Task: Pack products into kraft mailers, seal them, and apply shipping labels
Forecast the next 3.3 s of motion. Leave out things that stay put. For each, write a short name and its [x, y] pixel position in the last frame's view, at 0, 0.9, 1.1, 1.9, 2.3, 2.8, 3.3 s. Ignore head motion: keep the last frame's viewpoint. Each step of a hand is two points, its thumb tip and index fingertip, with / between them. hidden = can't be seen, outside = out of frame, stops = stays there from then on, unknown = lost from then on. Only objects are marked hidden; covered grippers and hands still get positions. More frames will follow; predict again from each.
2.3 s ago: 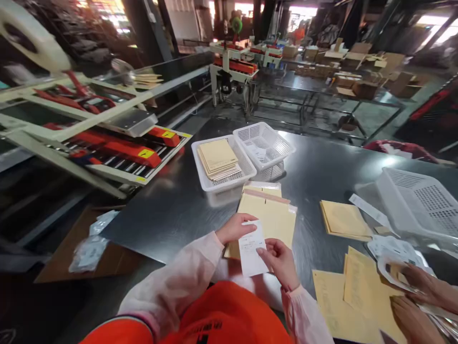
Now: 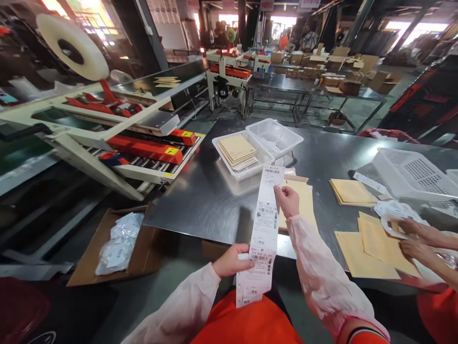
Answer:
strip of white shipping labels: [263, 237] [266, 234] [270, 232] [302, 209] [311, 211] [305, 223] [292, 224]
torn white label slip: hidden hidden hidden [279, 159] [270, 145] stops
left hand: [258, 266]/[261, 255] [259, 250]/[263, 232] [272, 200]/[269, 201] [283, 152]/[282, 154] [299, 181]/[297, 181] [295, 209]/[296, 210] [291, 213]/[290, 215]
right hand: [274, 185]/[277, 193] [278, 197]/[282, 206] [279, 223]/[280, 233] [309, 196]/[303, 205] [314, 193]/[309, 199] [297, 203]/[294, 205] [300, 214]/[296, 215]

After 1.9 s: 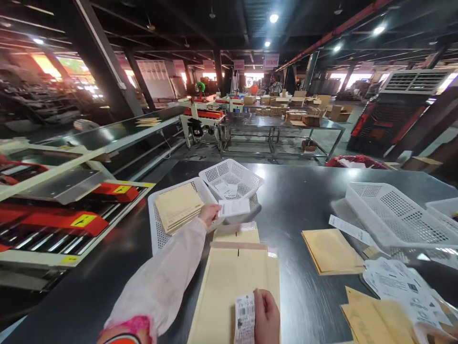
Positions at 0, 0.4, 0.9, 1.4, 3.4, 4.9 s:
strip of white shipping labels: [245, 319] [256, 329] outside outside outside outside
torn white label slip: [234, 207] [224, 190] [224, 190] [224, 190] [224, 190] hidden
kraft mailer: [238, 291] [238, 291] [238, 291] [238, 291] [207, 323] [175, 222]
left hand: [227, 206]/[224, 210] [244, 257]/[241, 256] outside outside outside [20, 324]/[40, 311]
right hand: [256, 290]/[252, 302] [261, 286]/[260, 288] [213, 340]/[218, 334] outside [236, 318]/[240, 297] outside

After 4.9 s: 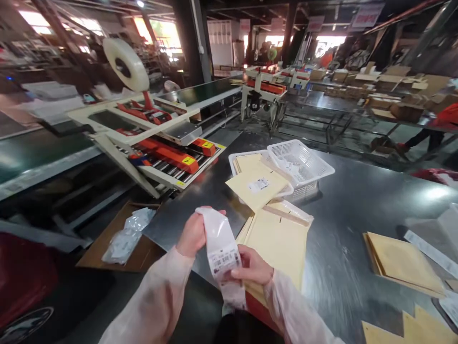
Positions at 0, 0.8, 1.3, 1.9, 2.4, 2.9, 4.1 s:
strip of white shipping labels: [222, 250] [252, 304] [239, 291] [225, 276] [249, 283] [245, 299] [223, 277]
kraft mailer: [277, 250] [277, 250] [273, 259] [250, 183] [250, 183] [250, 183] hidden
left hand: [214, 211]/[213, 209] [262, 307]/[262, 295] unknown
right hand: [237, 250]/[229, 246] [266, 260]/[267, 263] [297, 257]/[307, 261] [254, 234]/[259, 209] [248, 277]/[253, 267] [261, 262]/[262, 263] [254, 245]/[255, 224]

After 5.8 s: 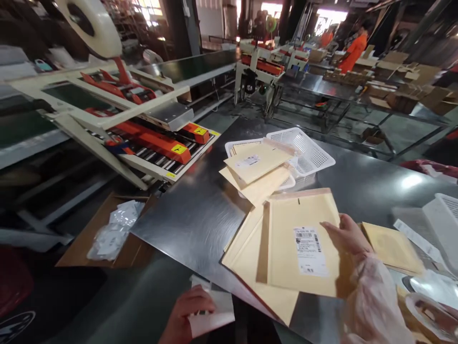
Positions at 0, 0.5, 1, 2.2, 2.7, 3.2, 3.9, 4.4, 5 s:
strip of white shipping labels: [212, 312] [209, 285] [206, 262] [247, 310] [226, 314] [219, 274] [252, 296] [220, 319] [216, 292]
kraft mailer: [304, 243] [256, 160] [238, 159] stops
kraft mailer: hidden [268, 246] [268, 246] [268, 246] [305, 251] [260, 176] [260, 176] [260, 176] hidden
kraft mailer: hidden hidden hidden hidden [269, 249] [269, 249] [269, 249] [264, 250] [276, 187]
right hand: [321, 221]/[329, 218] [272, 155]/[275, 155] [220, 282]/[208, 261] [278, 248]/[283, 249] [329, 256]/[335, 259] [268, 200]/[276, 193] [257, 277]/[254, 278] [273, 239]/[292, 231] [298, 188]/[302, 188]

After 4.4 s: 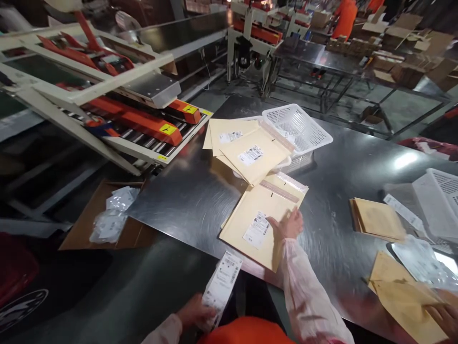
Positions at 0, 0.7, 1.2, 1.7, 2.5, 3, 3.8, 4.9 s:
strip of white shipping labels: [221, 285] [215, 262] [234, 248] [245, 265] [223, 274] [229, 248] [240, 273] [223, 270]
kraft mailer: [260, 225] [272, 163] [259, 161] [259, 161] [259, 161] hidden hidden hidden
kraft mailer: hidden [265, 223] [265, 223] [265, 223] [311, 236] [259, 160] [259, 160] hidden
kraft mailer: hidden hidden hidden hidden [267, 226] [267, 226] [267, 226] [265, 170]
left hand: [219, 313]/[219, 311] [215, 291]/[221, 279] [230, 266]/[235, 248] [249, 261]/[246, 258] [222, 291]/[225, 288] [230, 257]/[232, 260] [248, 270]/[247, 258] [223, 273]/[221, 273]
right hand: [270, 216]/[288, 208] [295, 165]/[299, 165] [234, 256]/[228, 246] [253, 242]/[252, 244] [334, 231]/[342, 231] [261, 204]/[268, 184] [258, 233]/[262, 234] [283, 161]/[293, 160]

